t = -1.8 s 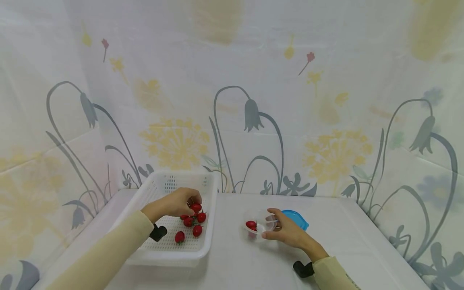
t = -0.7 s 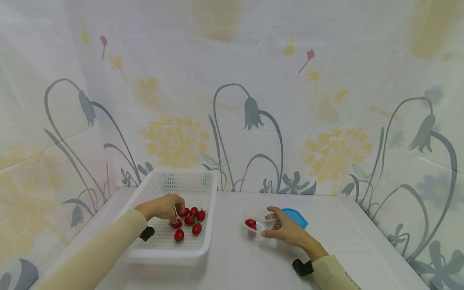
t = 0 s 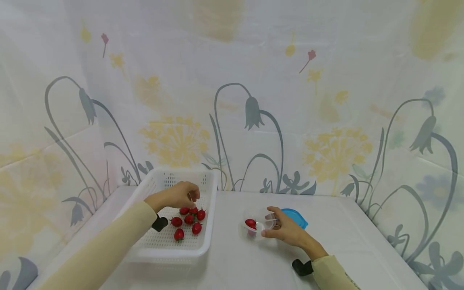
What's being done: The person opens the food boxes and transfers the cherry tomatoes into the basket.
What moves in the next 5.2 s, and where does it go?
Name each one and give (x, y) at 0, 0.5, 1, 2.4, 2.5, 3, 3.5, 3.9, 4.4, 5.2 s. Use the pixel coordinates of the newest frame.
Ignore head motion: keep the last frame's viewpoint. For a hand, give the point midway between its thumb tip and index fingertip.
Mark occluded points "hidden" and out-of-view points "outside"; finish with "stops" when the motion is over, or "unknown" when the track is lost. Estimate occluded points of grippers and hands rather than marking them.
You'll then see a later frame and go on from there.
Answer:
red cherry tomato: (251, 223) (251, 223) (251, 223) (250, 226) (252, 225) (260, 224) (262, 224) (262, 220) (255, 211) (214, 200)
left hand: (199, 204) (232, 197) (254, 210) (262, 223) (262, 224) (261, 227) (264, 228) (264, 223) (258, 213) (217, 202)

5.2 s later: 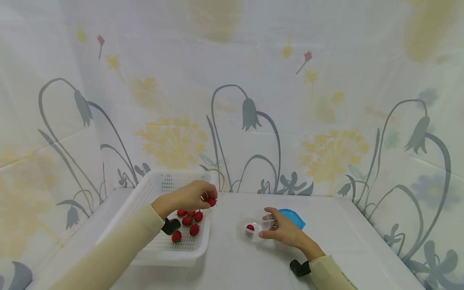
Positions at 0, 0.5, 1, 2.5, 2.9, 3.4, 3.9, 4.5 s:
red cherry tomato: (211, 201) (188, 202) (180, 210) (168, 232) stops
left hand: (215, 203) (193, 203) (184, 209) (187, 207) (211, 198) (242, 205) (257, 215) (259, 222)

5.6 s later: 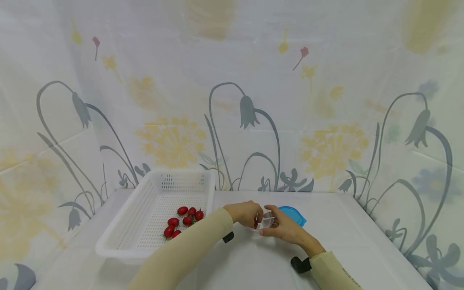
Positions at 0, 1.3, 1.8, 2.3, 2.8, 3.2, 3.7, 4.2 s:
red cherry tomato: (255, 223) (247, 206) (228, 199) (206, 196) (188, 204) (183, 211) (183, 216) (183, 216)
left hand: (258, 225) (251, 208) (233, 202) (211, 198) (192, 206) (187, 213) stops

